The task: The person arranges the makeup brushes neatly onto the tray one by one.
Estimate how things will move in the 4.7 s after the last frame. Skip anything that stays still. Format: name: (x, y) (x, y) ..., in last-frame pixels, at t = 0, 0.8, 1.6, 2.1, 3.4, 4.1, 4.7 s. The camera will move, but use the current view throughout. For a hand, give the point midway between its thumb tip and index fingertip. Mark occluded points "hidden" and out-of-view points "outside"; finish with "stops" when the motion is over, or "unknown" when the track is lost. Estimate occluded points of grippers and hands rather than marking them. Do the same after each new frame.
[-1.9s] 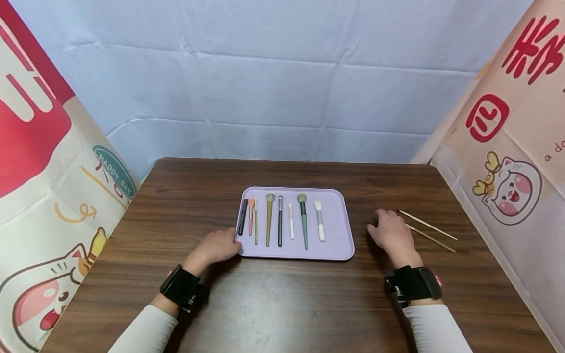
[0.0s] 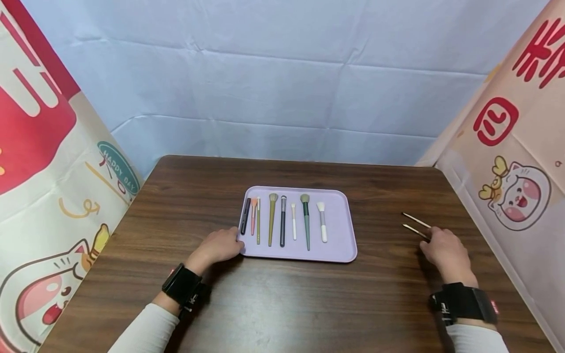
thin olive-gold makeup brush: (424, 235) (428, 240) (423, 236) (418, 235) (378, 223) (360, 224) (346, 222)
right hand: (435, 238) (440, 242) (432, 242) (427, 241) (385, 229) (367, 226) (354, 226)

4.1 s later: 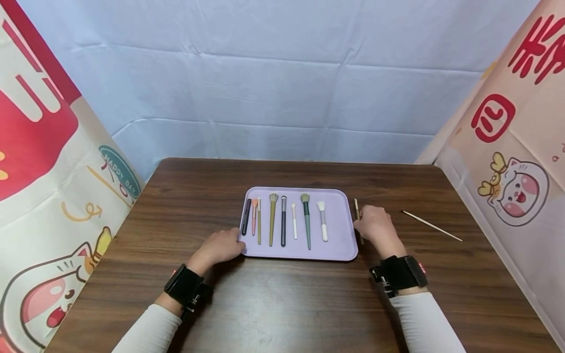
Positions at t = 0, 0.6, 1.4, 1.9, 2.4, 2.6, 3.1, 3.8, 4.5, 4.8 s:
thin olive-gold makeup brush: (359, 222) (346, 221) (337, 221) (333, 222) stops
right hand: (367, 224) (354, 224) (346, 226) (343, 227) (342, 226) (343, 226) (351, 217) (368, 217) (396, 222) (407, 225)

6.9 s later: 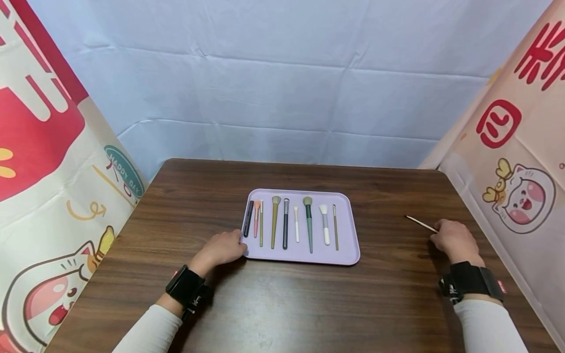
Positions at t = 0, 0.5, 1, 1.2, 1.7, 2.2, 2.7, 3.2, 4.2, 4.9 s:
thin white makeup brush with dark tip: (434, 229) (434, 231) (434, 233) (435, 233) (427, 230) (415, 231) (405, 230) (390, 227) (361, 223) (347, 225)

